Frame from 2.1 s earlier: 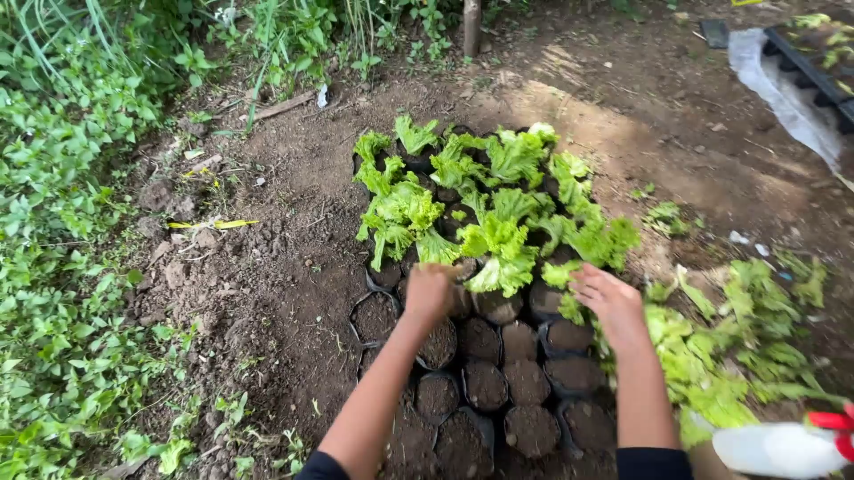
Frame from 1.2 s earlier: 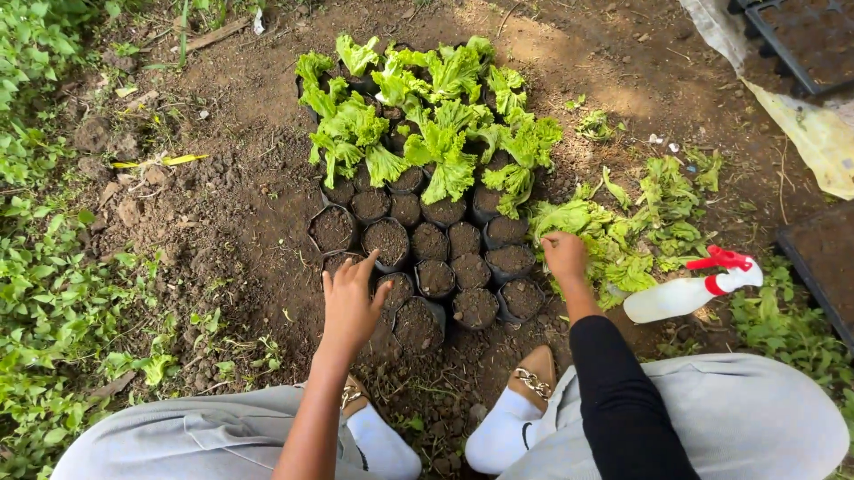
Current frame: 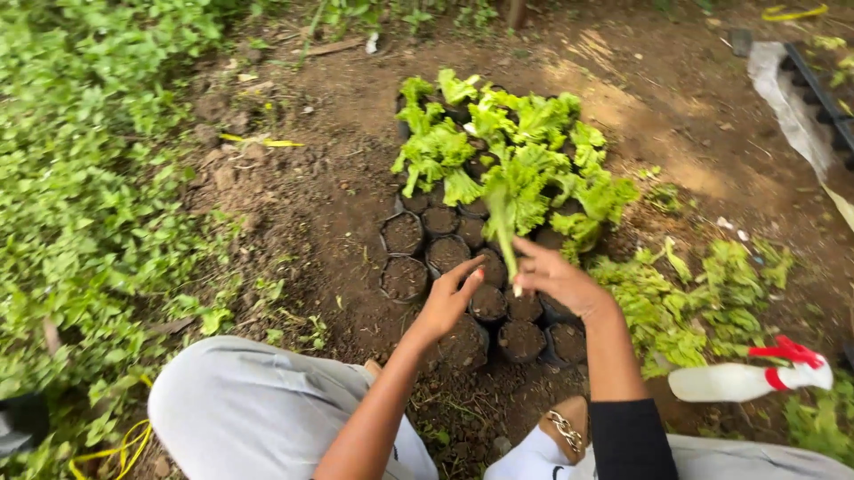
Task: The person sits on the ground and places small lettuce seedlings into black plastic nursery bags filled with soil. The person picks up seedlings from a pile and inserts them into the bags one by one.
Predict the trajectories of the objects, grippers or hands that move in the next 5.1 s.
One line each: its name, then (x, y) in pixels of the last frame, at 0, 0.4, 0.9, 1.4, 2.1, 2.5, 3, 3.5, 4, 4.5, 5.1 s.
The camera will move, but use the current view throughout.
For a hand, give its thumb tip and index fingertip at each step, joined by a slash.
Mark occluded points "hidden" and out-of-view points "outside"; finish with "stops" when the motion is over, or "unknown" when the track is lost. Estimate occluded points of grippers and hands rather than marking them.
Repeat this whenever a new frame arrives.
green lettuce seedling: (502, 227) (464, 250) (512, 237) (512, 204) (510, 190) (501, 183) (493, 184) (492, 185) (494, 183) (491, 179) (487, 185)
left hand: (483, 269)/(486, 256) (463, 263)/(464, 259) (482, 229)/(478, 217) (465, 194)/(468, 185) (468, 195)/(476, 193) (469, 194)/(473, 193) (470, 201)/(464, 199) (475, 204)/(465, 200) (476, 205)/(464, 199) (468, 205)/(461, 201) (465, 208)/(466, 202)
right hand: (512, 280)/(509, 236) (456, 282)/(461, 271) (507, 244)/(506, 242) (489, 202)/(494, 202) (489, 192)/(494, 204) (486, 193)/(490, 201) (480, 208)/(481, 207) (481, 210)/(480, 207) (491, 203)/(491, 211) (479, 200)/(484, 202) (477, 212)/(476, 204)

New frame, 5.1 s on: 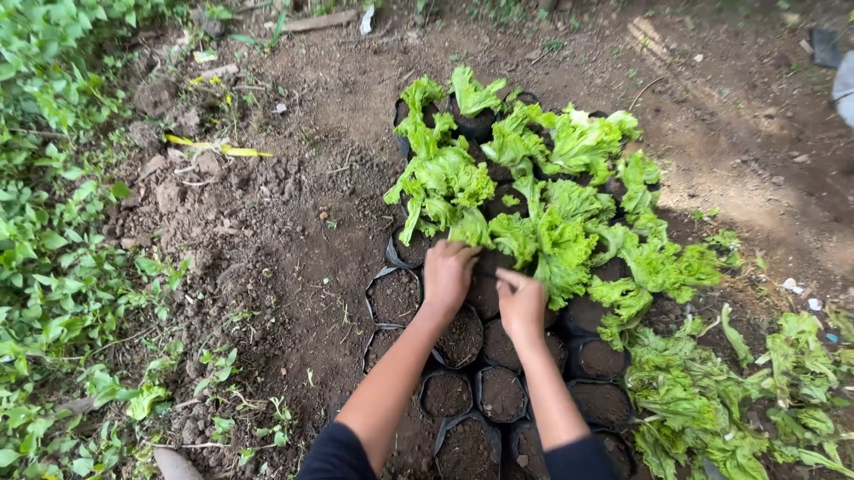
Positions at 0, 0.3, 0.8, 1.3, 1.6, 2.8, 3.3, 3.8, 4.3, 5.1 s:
green lettuce seedling: hidden hidden hidden hidden hidden (698, 392) (660, 376) (725, 329) (596, 249) (506, 275)
left hand: (478, 260)/(478, 252) (445, 271)/(439, 265) (452, 362)/(438, 362) (448, 409)/(428, 355) (469, 411)/(453, 358) (468, 425)/(450, 374) (473, 362)/(472, 329) (431, 249)/(434, 232) (472, 250)/(470, 232) (435, 247)/(445, 234)
right hand: (497, 283)/(495, 268) (566, 326)/(556, 313) (711, 405)/(710, 405) (736, 440)/(724, 447) (714, 447)/(711, 453) (729, 422)/(728, 415) (681, 382)/(684, 381) (780, 346)/(793, 317) (558, 254)/(557, 250) (482, 249)/(489, 238)

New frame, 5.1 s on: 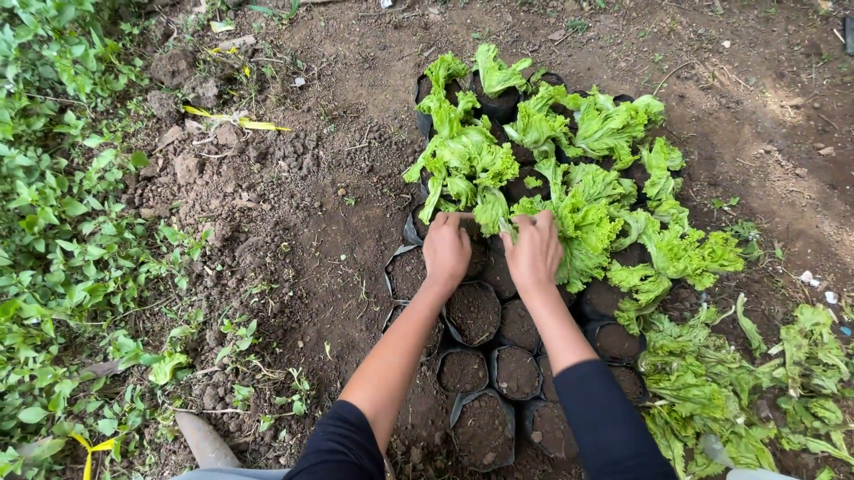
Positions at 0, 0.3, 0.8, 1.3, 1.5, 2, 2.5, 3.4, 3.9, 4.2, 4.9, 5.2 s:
green lettuce seedling: (531, 262) (504, 268) (517, 238) (503, 200) (507, 201) (502, 206) (486, 208) (478, 204) (480, 212) (486, 220) stops
left hand: (460, 231)/(470, 219) (457, 230)/(466, 221) (498, 241)/(496, 238) (447, 219)/(447, 207) (448, 236)/(451, 226) (459, 230)/(461, 230) (453, 217)/(453, 220) (455, 224)/(456, 224) (455, 228)/(458, 226) (427, 218)/(425, 201) (477, 345)/(455, 306) (492, 421)/(470, 375)
right hand: (509, 235)/(516, 224) (508, 243)/(512, 237) (541, 230)/(530, 246) (468, 224)/(472, 221) (474, 218)/(479, 219) (475, 217)/(489, 217) (469, 223)/(481, 225) (476, 226)/(485, 213) (485, 232)/(488, 223) (527, 253)/(525, 230) (747, 430)/(760, 417) (714, 420)/(746, 407)

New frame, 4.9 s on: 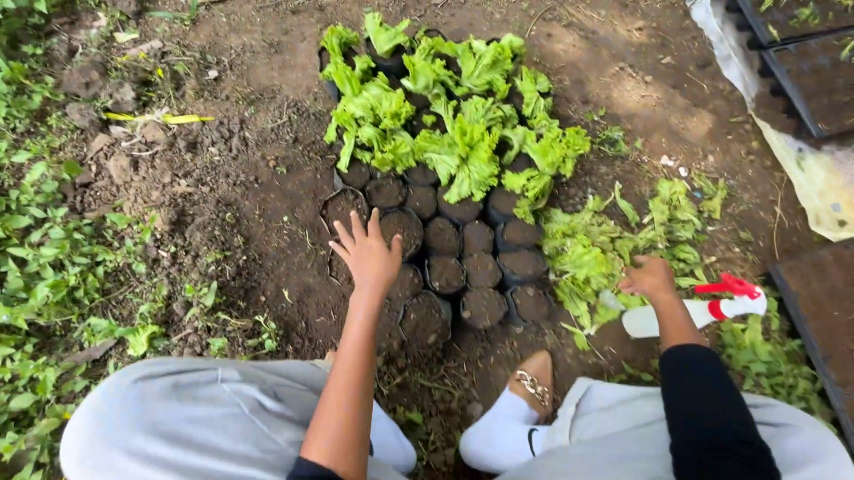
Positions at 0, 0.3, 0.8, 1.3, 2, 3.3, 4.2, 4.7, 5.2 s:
green lettuce seedling: hidden hidden hidden hidden (611, 208) (393, 148) (375, 148) (367, 145) (357, 144)
left hand: (397, 238)/(374, 212) (415, 284)/(393, 256) (425, 293)/(406, 267) (423, 294)/(404, 270) (431, 289)/(419, 266) (347, 163)/(350, 166) (352, 183)/(343, 168) stops
right hand: (626, 269)/(636, 259) (598, 265)/(622, 252) (630, 251)/(627, 250) (596, 313)/(601, 319) (579, 231)/(589, 231) (373, 162)/(390, 166) (364, 172)/(371, 171) (367, 181)/(371, 162) (369, 164)/(366, 156)

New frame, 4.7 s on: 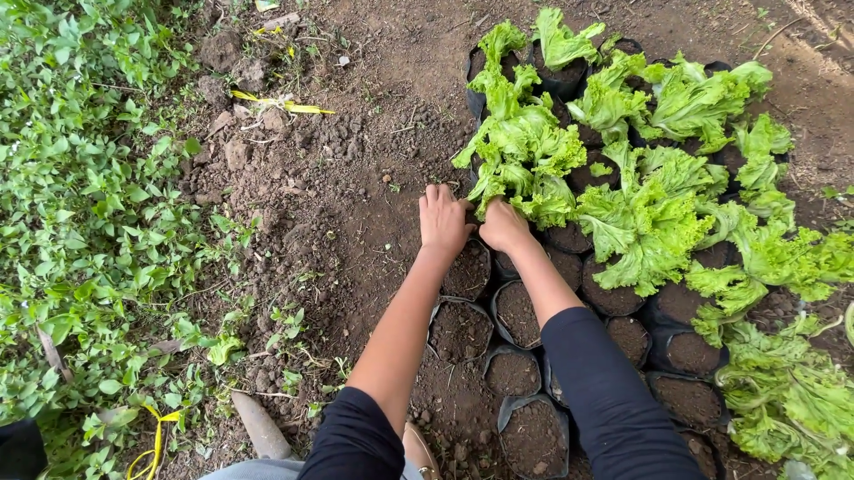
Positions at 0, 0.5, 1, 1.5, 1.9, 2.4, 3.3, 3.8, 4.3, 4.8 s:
green lettuce seedling: hidden hidden hidden hidden hidden hidden (787, 439) (785, 452) (788, 464) (818, 401)
left hand: (471, 228)/(465, 209) (473, 226)/(467, 208) (469, 218)/(466, 213) (455, 189)/(442, 189) (459, 212)/(454, 222) (519, 415)/(475, 357) (530, 406)/(495, 350) (530, 408)/(493, 352) (531, 405)/(494, 350) (545, 403)/(517, 356)
right hand: (490, 230)/(499, 204) (504, 220)/(500, 204) (497, 233)/(483, 224) (530, 252)/(528, 228) (828, 364)/(821, 329) (823, 433)/(831, 409) (812, 430)/(820, 426) (816, 444)/(825, 438) (806, 435)/(813, 440) outside

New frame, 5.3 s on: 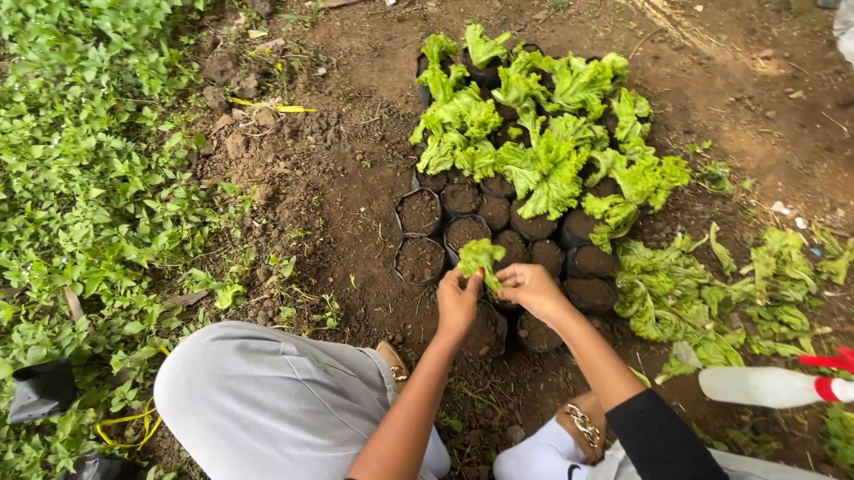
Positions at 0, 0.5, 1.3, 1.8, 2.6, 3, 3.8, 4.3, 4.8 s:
green lettuce seedling: (480, 259) (523, 228) (474, 165) (460, 182) (455, 187) (459, 186) (465, 188) stops
left hand: (481, 270)/(478, 274) (498, 223)/(490, 214) (449, 203)/(449, 204) (450, 208)/(437, 200) (446, 205)/(441, 203) (449, 210)/(442, 202) (453, 225)/(446, 200) (493, 287)/(488, 257) (505, 304)/(503, 275)
right hand: (498, 293)/(497, 277) (511, 251)/(513, 245) (471, 187)/(490, 189) (459, 200)/(469, 194) (464, 210)/(473, 186) (479, 202)/(478, 189) (645, 258)/(643, 239) (676, 318)/(689, 309) (654, 310)/(666, 305)

